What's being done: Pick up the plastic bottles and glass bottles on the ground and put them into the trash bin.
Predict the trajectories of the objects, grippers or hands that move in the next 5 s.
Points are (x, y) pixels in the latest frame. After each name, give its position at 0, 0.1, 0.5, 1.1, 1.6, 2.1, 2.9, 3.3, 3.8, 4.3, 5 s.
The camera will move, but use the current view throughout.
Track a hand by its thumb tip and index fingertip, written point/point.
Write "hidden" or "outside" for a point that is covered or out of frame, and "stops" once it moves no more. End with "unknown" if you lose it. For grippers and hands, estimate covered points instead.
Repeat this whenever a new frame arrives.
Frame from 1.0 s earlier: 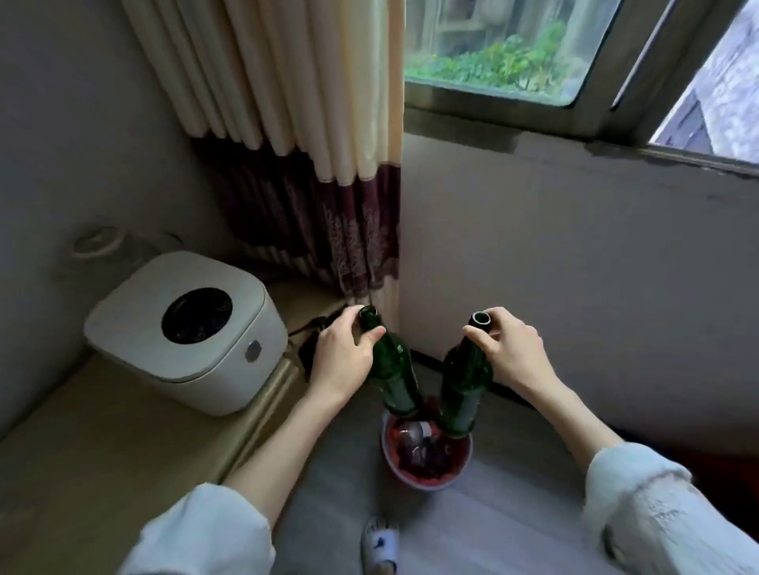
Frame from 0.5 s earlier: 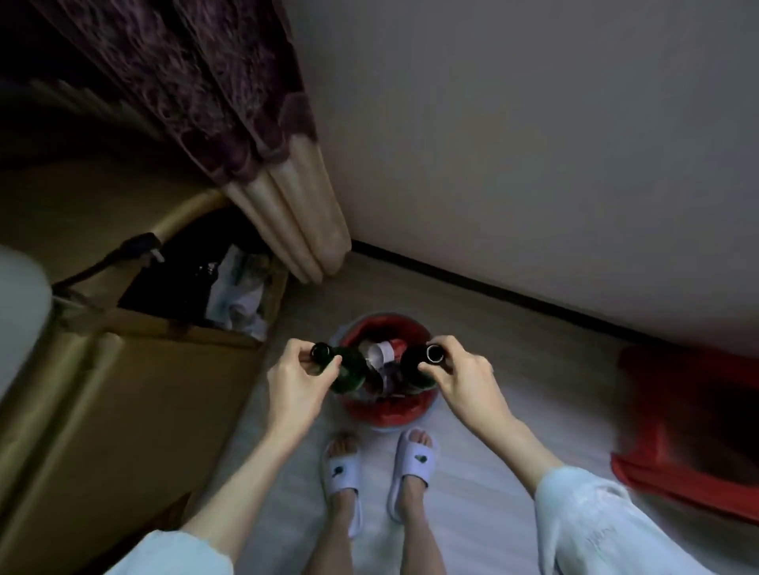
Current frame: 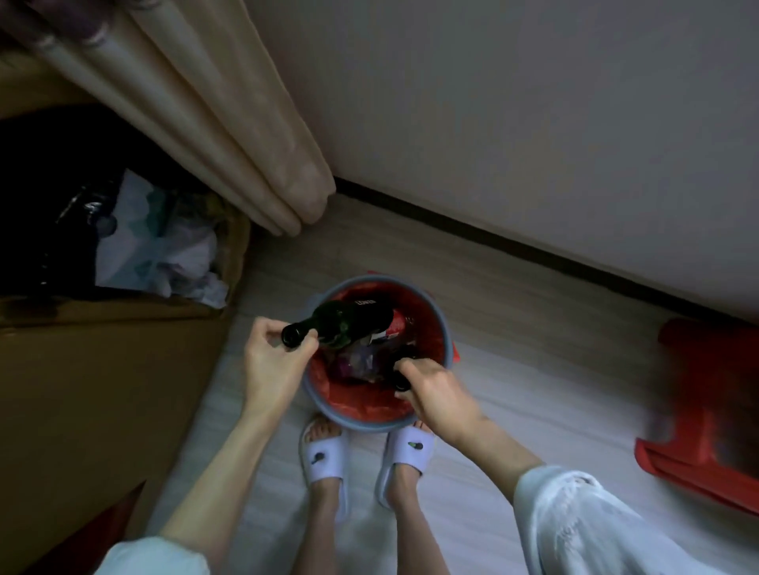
green glass bottle: (344, 322) (351, 311) (359, 314) (352, 320) stops
green glass bottle: (404, 365) (395, 358) (384, 364) (362, 365) (344, 392) stops
left hand: (310, 335)/(295, 335) (317, 320)/(300, 323) (313, 322)/(300, 321) (298, 327)/(279, 311) (154, 306)/(146, 267) unknown
right hand: (398, 385)/(396, 362) (382, 380)/(384, 358) (337, 386)/(331, 363) (323, 385)/(319, 354) (254, 311)/(267, 241) unknown

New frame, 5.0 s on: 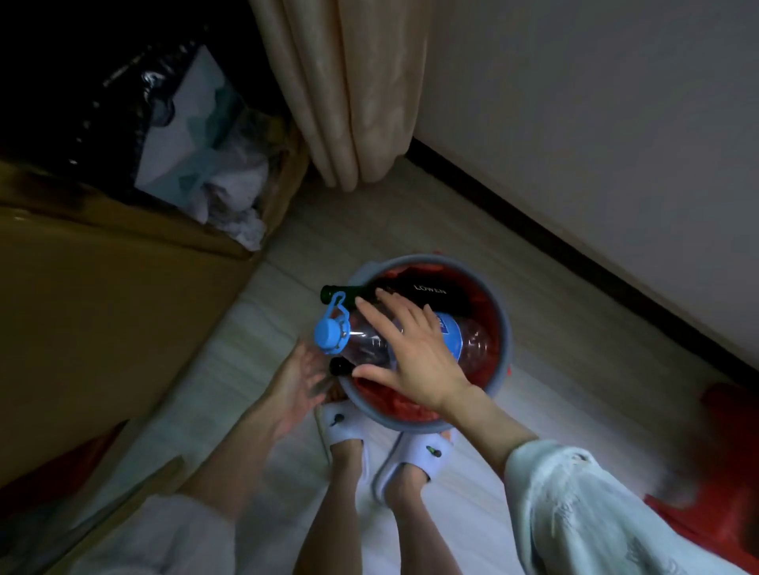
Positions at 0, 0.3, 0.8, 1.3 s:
clear plastic bottle with blue cap: (406, 339) (402, 345) (437, 284) (508, 248)
gray trash bin with red liner: (422, 343) (422, 343) (454, 309) (515, 278)
left hand: (310, 335)/(336, 341) (308, 345)/(343, 352) (342, 279)/(364, 282) (418, 239)/(433, 252)
right hand: (353, 367)/(359, 296) (369, 383)/(383, 301) (438, 317)/(455, 252) (508, 283)/(535, 237)

